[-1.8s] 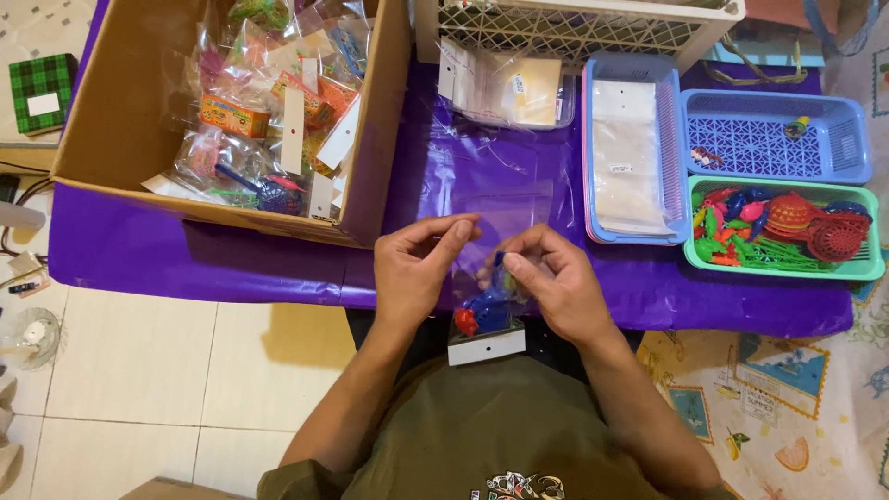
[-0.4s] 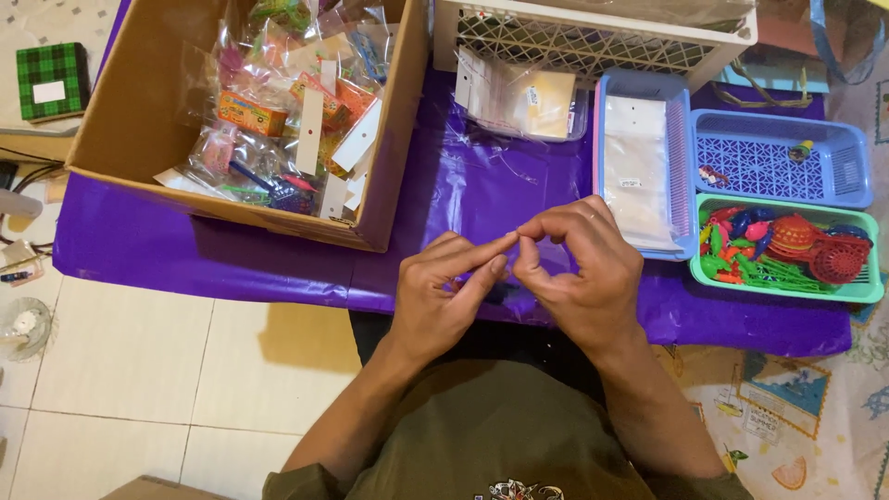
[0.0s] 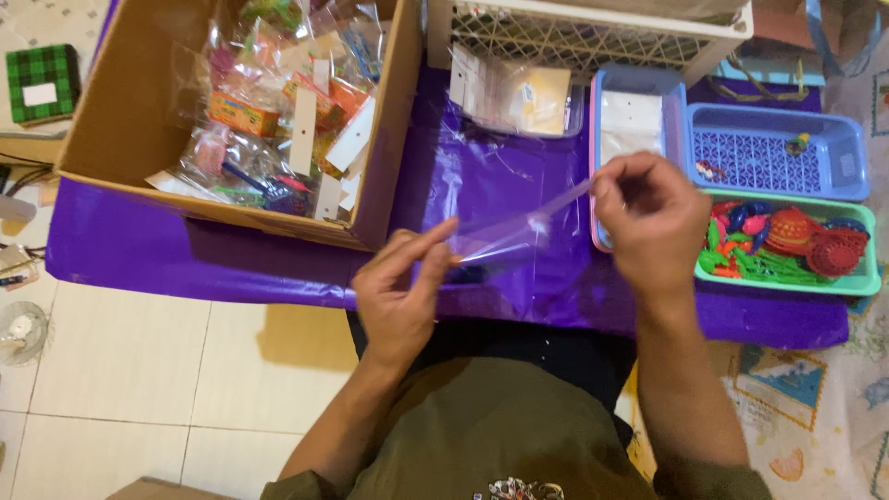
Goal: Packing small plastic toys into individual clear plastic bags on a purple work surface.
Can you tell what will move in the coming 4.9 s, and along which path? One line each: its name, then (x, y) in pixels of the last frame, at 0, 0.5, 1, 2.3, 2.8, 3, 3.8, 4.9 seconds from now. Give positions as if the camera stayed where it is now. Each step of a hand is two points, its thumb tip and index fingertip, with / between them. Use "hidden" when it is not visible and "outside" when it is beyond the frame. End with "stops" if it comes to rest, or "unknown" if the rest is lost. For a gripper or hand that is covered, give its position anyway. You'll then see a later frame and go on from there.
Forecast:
clear bag with blue scoop and small toys: (472, 267) (444, 278) (457, 267) (476, 265) (481, 281) stops
thin clear adhesive backing strip: (545, 211) (505, 155) (512, 138) hidden hidden hidden hidden hidden
left hand: (447, 244)/(454, 219) (411, 266)/(408, 239) (441, 261)/(443, 238) (446, 238)/(449, 219) (459, 242)/(445, 210) (483, 250)/(473, 216) (467, 231)/(470, 214) (467, 226)/(458, 206)
right hand: (604, 180)/(604, 182) (521, 150)/(522, 142) (528, 131)/(522, 128) (543, 237)/(528, 164) (514, 253)/(513, 247) (511, 262)/(510, 219) (512, 228)/(511, 219) (519, 241)/(509, 243)

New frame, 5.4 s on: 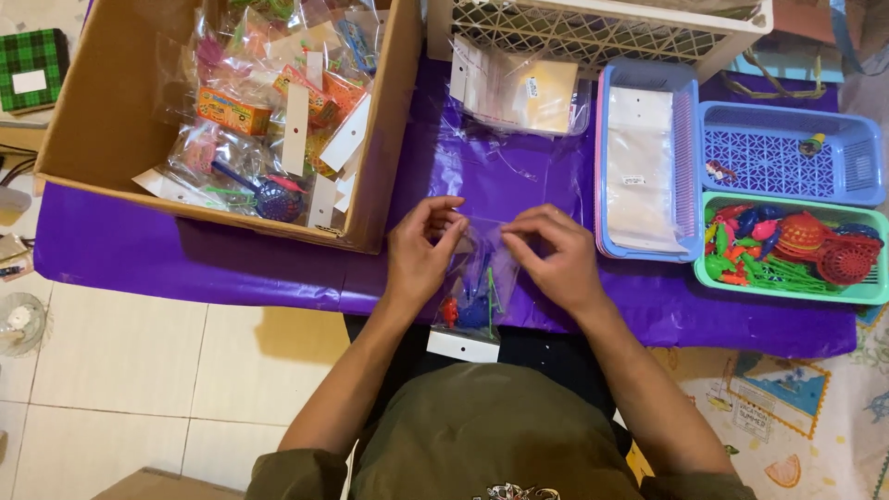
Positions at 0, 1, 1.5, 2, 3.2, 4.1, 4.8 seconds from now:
clear bag with blue scoop and small toys: (472, 294) (472, 286) (469, 281) (467, 284) (457, 296) (492, 262) (453, 219)
left hand: (464, 221)/(460, 199) (468, 216)/(470, 203) (470, 216)/(470, 201) (470, 215)/(474, 204) (480, 231)/(476, 222) (475, 296)/(459, 225) (451, 276)/(425, 217)
right hand: (505, 234)/(502, 229) (512, 248)/(481, 223) (534, 257)/(501, 222) (539, 264)/(514, 229) (514, 251)/(516, 242) (498, 296)/(498, 264) (505, 259)/(502, 240)

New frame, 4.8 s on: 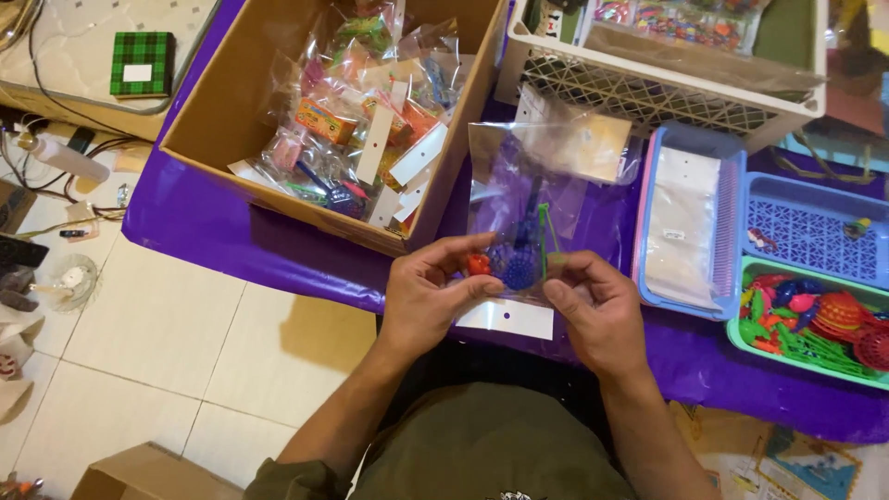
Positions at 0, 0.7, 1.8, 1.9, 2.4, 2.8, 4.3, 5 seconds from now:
clear bag with blue scoop and small toys: (517, 236) (453, 158) (270, 98) (271, 94) (315, 96) stops
empty clear bag with white header: (681, 225) (681, 225) (681, 225) (681, 225) (681, 225) (681, 225) (672, 317) (572, 229)
left hand: (506, 288)/(489, 232) (339, 213)/(323, 201) (313, 191)/(308, 203) (312, 190)/(308, 205) (374, 225)/(366, 241) (570, 320)/(561, 322) (616, 300)/(642, 241) (542, 282)/(546, 268)
right hand: (553, 283)/(552, 266) (497, 188)/(491, 174) (362, 147)/(342, 140) (369, 144)/(350, 138) (518, 268)/(502, 247) (653, 323)/(645, 305) (747, 287)/(744, 281) (647, 275)/(639, 223)

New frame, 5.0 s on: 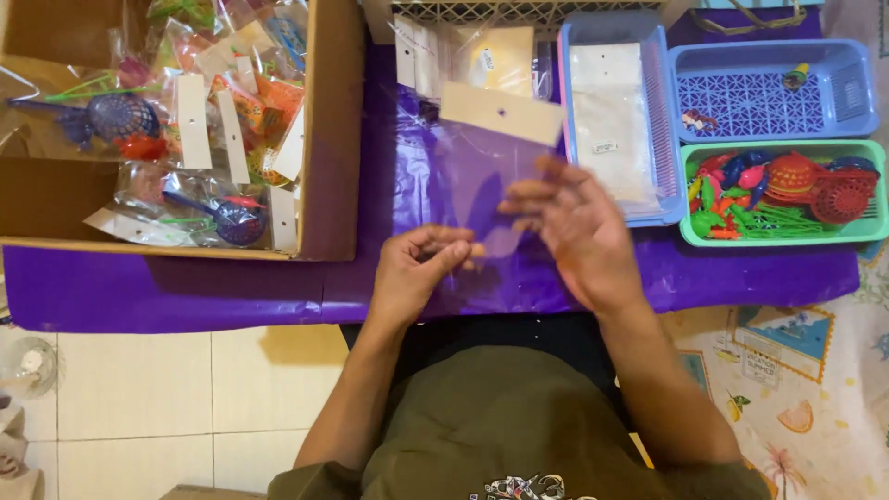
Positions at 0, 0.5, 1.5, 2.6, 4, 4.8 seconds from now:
empty clear bag with white header: (486, 181) (476, 181) (453, 258) (464, 230) (465, 235) (458, 233)
left hand: (470, 248)/(471, 231) (472, 248)/(470, 231) (470, 250)/(455, 255) (469, 259)/(442, 263) (468, 264)/(447, 214) (471, 262)/(452, 215)
right hand: (562, 222)/(547, 160) (493, 270)/(489, 262) (490, 306)/(505, 241) (554, 251)/(551, 247) (476, 289)/(480, 244) (485, 299)/(483, 243)

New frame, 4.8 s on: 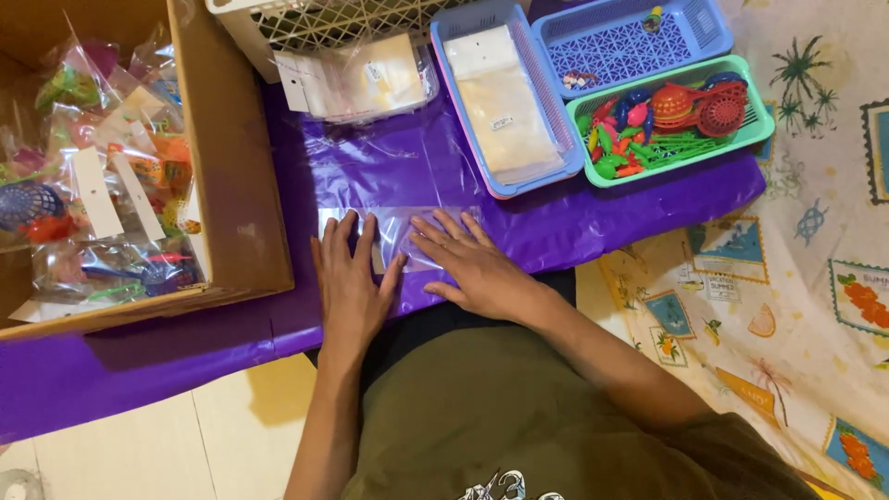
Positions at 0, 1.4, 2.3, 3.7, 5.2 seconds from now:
red toy strainer scoop: (672, 106) (677, 108) (399, 221) (419, 253) (414, 225)
left hand: (403, 257)/(372, 218) (410, 255)/(384, 216) (383, 241)/(365, 211) (406, 248)/(402, 240) (402, 240)/(397, 248)
right hand: (425, 288)/(406, 235) (705, 100)/(698, 92) (408, 256)/(410, 248) (417, 238)/(424, 235) (424, 232)/(414, 201)

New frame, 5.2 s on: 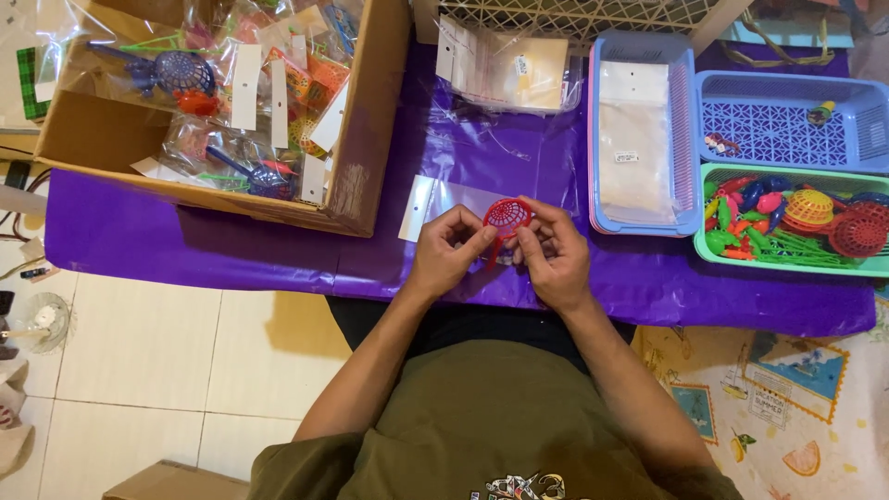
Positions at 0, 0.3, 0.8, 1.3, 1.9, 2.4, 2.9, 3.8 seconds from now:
red toy strainer scoop: (507, 219) (505, 216) (506, 224) (481, 235) (494, 221) (495, 228) (498, 230) (503, 217)
left hand: (496, 228)/(486, 234) (500, 229)/(490, 240) (501, 227)/(499, 237) (489, 221)/(497, 209) (468, 212)/(482, 221) (473, 215)/(486, 203) (513, 263)/(501, 198) (503, 250)/(488, 199)
right hand: (520, 230)/(523, 197) (539, 223)/(541, 190) (532, 228)/(521, 202) (512, 232)/(510, 227) (528, 220)/(525, 219) (509, 244)/(521, 234) (522, 233)/(525, 229) (556, 224)/(556, 221)

